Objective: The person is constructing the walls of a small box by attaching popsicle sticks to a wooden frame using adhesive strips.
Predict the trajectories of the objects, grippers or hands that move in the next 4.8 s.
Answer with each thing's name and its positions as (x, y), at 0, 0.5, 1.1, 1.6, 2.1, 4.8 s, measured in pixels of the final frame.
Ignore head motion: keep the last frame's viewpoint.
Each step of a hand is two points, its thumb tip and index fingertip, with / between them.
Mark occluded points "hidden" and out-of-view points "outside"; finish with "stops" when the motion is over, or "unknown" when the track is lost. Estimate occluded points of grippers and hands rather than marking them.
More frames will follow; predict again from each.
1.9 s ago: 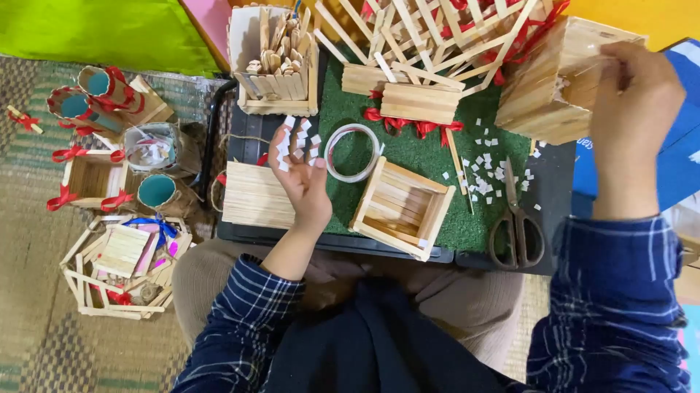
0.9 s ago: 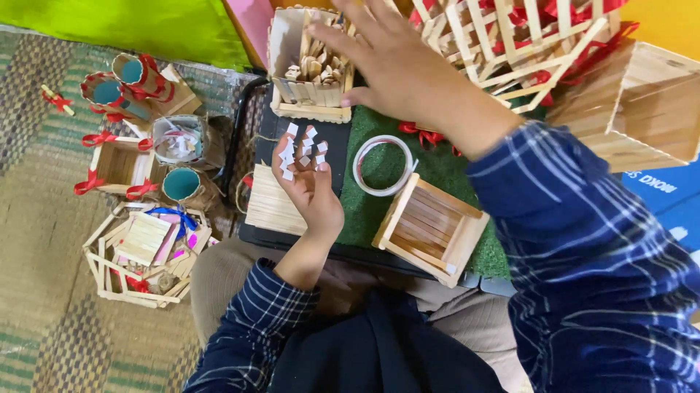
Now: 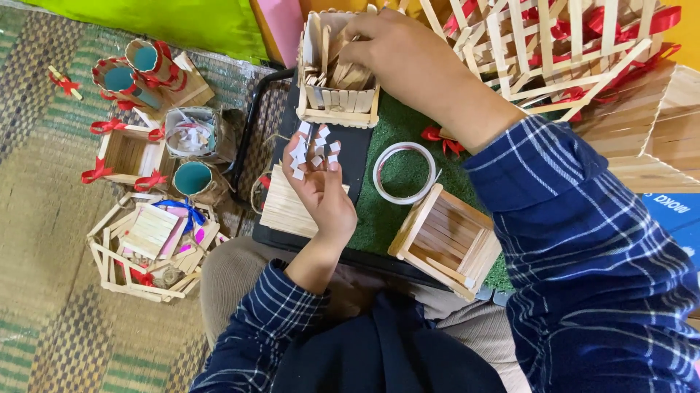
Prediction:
bundle of popsicle sticks: (346, 68) (341, 69) (341, 68) (341, 69) (339, 61) (616, 30)
right hand: (370, 56)/(349, 60) (354, 61)/(351, 61) (374, 72)/(342, 73) (358, 61)/(349, 63) (373, 92)/(335, 81) outside

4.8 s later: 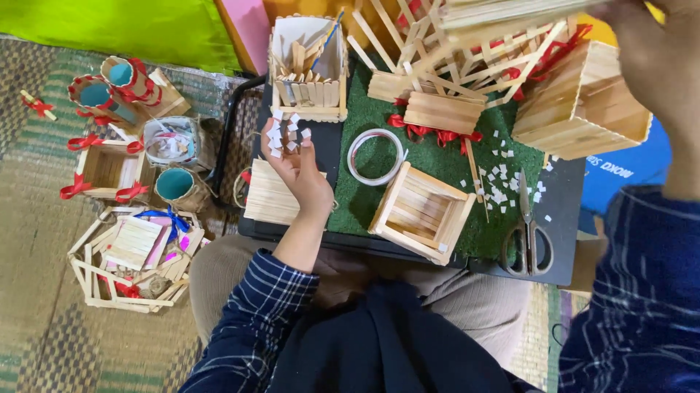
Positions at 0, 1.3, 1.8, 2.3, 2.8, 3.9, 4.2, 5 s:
small popsicle-stick box frame: (422, 213) (422, 213) (422, 213) (422, 213) (422, 213) (422, 213) (422, 213) (414, 191)
bundle of popsicle sticks: (514, 15) (537, 183) (504, 196) (497, 196) stops
roll of white double-sided tape: (375, 157) (375, 157) (375, 157) (375, 157) (375, 157) (375, 157) (375, 157) (361, 132)
small white adhesive tape pieces: (285, 132) (304, 132) (302, 132) (319, 138) (342, 129) (345, 128) (361, 129) (385, 141)
left hand: (307, 142)/(274, 121) (323, 139)/(289, 124) (323, 139)/(290, 124) (340, 142)/(318, 126) (361, 148)/(352, 133) (362, 148)/(354, 131) (378, 155)/(372, 134) (373, 156)/(390, 124)
right hand: (606, 3)/outside (514, 213)/(526, 200) (475, 227)/(485, 213) (513, 220)/(511, 206) (486, 218)/(490, 203) (437, 236)/(443, 237) (442, 214)/(447, 216) (439, 192)/(440, 191)

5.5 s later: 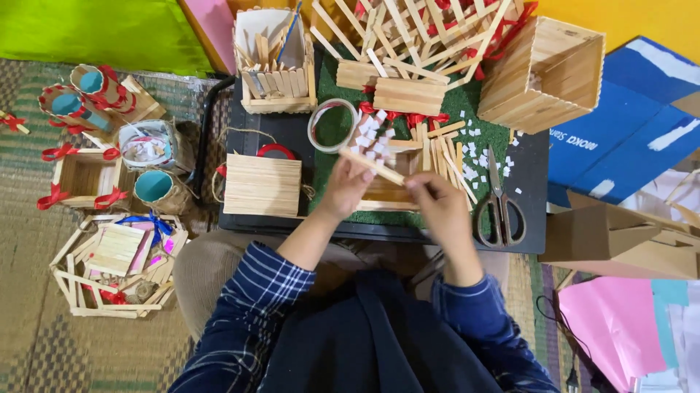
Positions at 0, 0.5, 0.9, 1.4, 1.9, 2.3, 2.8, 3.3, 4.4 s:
single popsicle stick: (374, 167) (357, 184) (355, 176) (351, 164) (444, 147) (364, 160) (371, 177) (378, 189) (365, 175)
small white adhesive tape pieces: (372, 133) (379, 141) (398, 132) (364, 121) (336, 114) (365, 140) (372, 153) (380, 167) (350, 160)
left hand: (375, 172)/(368, 122) (373, 182)/(372, 116) (383, 178)/(403, 140) (368, 167)/(364, 108) (365, 160)/(327, 92) (366, 159)/(351, 115) (373, 173)/(352, 130) (379, 190)/(360, 151) (361, 176)/(333, 134)
right hand: (409, 184)/(407, 183) (424, 145)/(416, 140) (410, 146)/(412, 144) (405, 168)/(404, 160) (484, 151)/(504, 144) (412, 162)/(433, 148) (415, 177)/(415, 177) (414, 177)/(413, 179) (424, 166)/(428, 156)

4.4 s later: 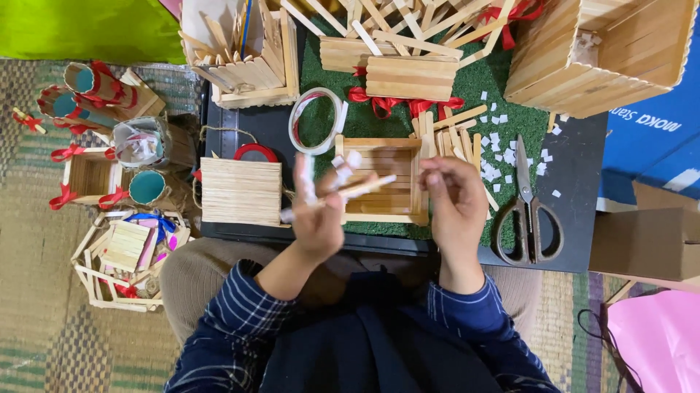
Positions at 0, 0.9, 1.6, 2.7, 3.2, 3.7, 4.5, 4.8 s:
single popsicle stick: (345, 195) (350, 193) (368, 197) (361, 219) (365, 184) (351, 177) (360, 185) (355, 187)
small white adhesive tape pieces: (326, 177) (349, 170) (340, 160) (339, 162) (343, 152) stops
left hand: (340, 196)/(302, 146) (349, 190)/(327, 140) (377, 206)/(380, 184) (382, 203)/(384, 188) (381, 182)/(380, 156) (373, 178)/(366, 147) (380, 183)/(374, 154) (376, 183)/(369, 153)
right hand: (431, 172)/(435, 161) (402, 187)/(401, 180) (394, 190)/(391, 179) (389, 192)/(386, 188) (381, 180)/(388, 184) (392, 179)/(389, 177) (389, 183)/(390, 181) (390, 184)/(390, 183)

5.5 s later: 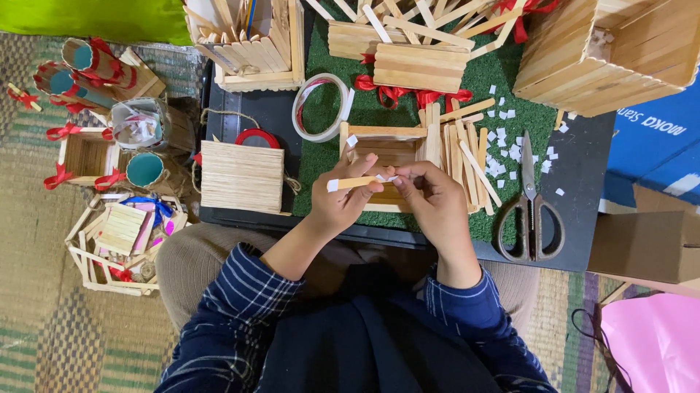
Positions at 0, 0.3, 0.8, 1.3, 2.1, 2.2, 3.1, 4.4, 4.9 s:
single popsicle stick: (354, 182) (353, 181) (367, 192) (360, 176) (367, 177) (365, 177) (363, 165) (343, 146) (384, 197)
small white adhesive tape pieces: (351, 141) (349, 141) (348, 142) (344, 138) (342, 137) (342, 137) (344, 134) (358, 154) (398, 200)
left hand: (380, 185)/(375, 155) (380, 182)/(372, 150) (388, 184)/(388, 165) (381, 175)/(377, 148) (385, 177)/(381, 149) (386, 176)/(380, 149) (383, 170)/(376, 140) (359, 157)/(348, 111) (392, 209)/(408, 176)
right hand: (396, 181)/(397, 175) (400, 178)/(395, 172) (398, 177)/(395, 174) (398, 174)/(394, 163) (398, 174)/(397, 177) (398, 174)/(397, 178) (400, 173)/(398, 171) (477, 162)/(471, 161) (521, 152)/(533, 150)

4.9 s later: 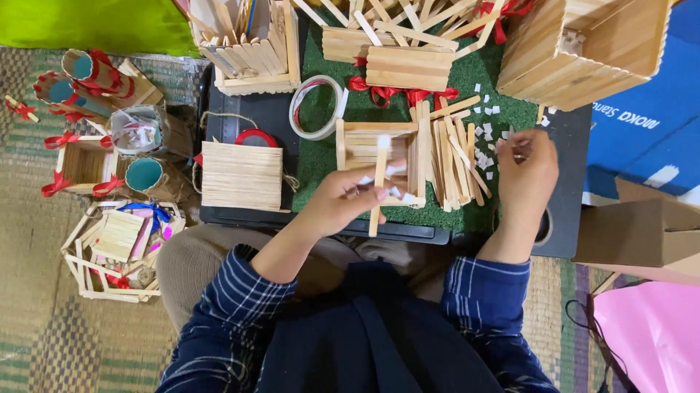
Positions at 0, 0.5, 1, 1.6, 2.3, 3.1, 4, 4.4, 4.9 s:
single popsicle stick: (378, 186) (416, 199) (353, 186) (342, 176) (343, 181) (346, 178) (346, 176) (355, 185) (357, 181)
small white adhesive tape pieces: (392, 188) (372, 177) (354, 167) (348, 158) (351, 157) (354, 157) (352, 157) (333, 150) (334, 149)
left hand: (386, 195)/(399, 165) (386, 213)/(411, 177) (381, 188)/(358, 137) (370, 178)/(351, 132) (368, 183)/(345, 133) (371, 182)/(347, 134) (375, 181)/(349, 133) (384, 184)/(366, 139) (385, 181)/(371, 139)
right hand: (504, 145)/(515, 142) (442, 187)/(446, 181) (407, 182)/(413, 175) (389, 178)/(386, 170) (392, 182)/(389, 173) (392, 181)/(388, 172) (397, 179)/(390, 170) (395, 184)/(392, 178) (396, 188)/(393, 184)

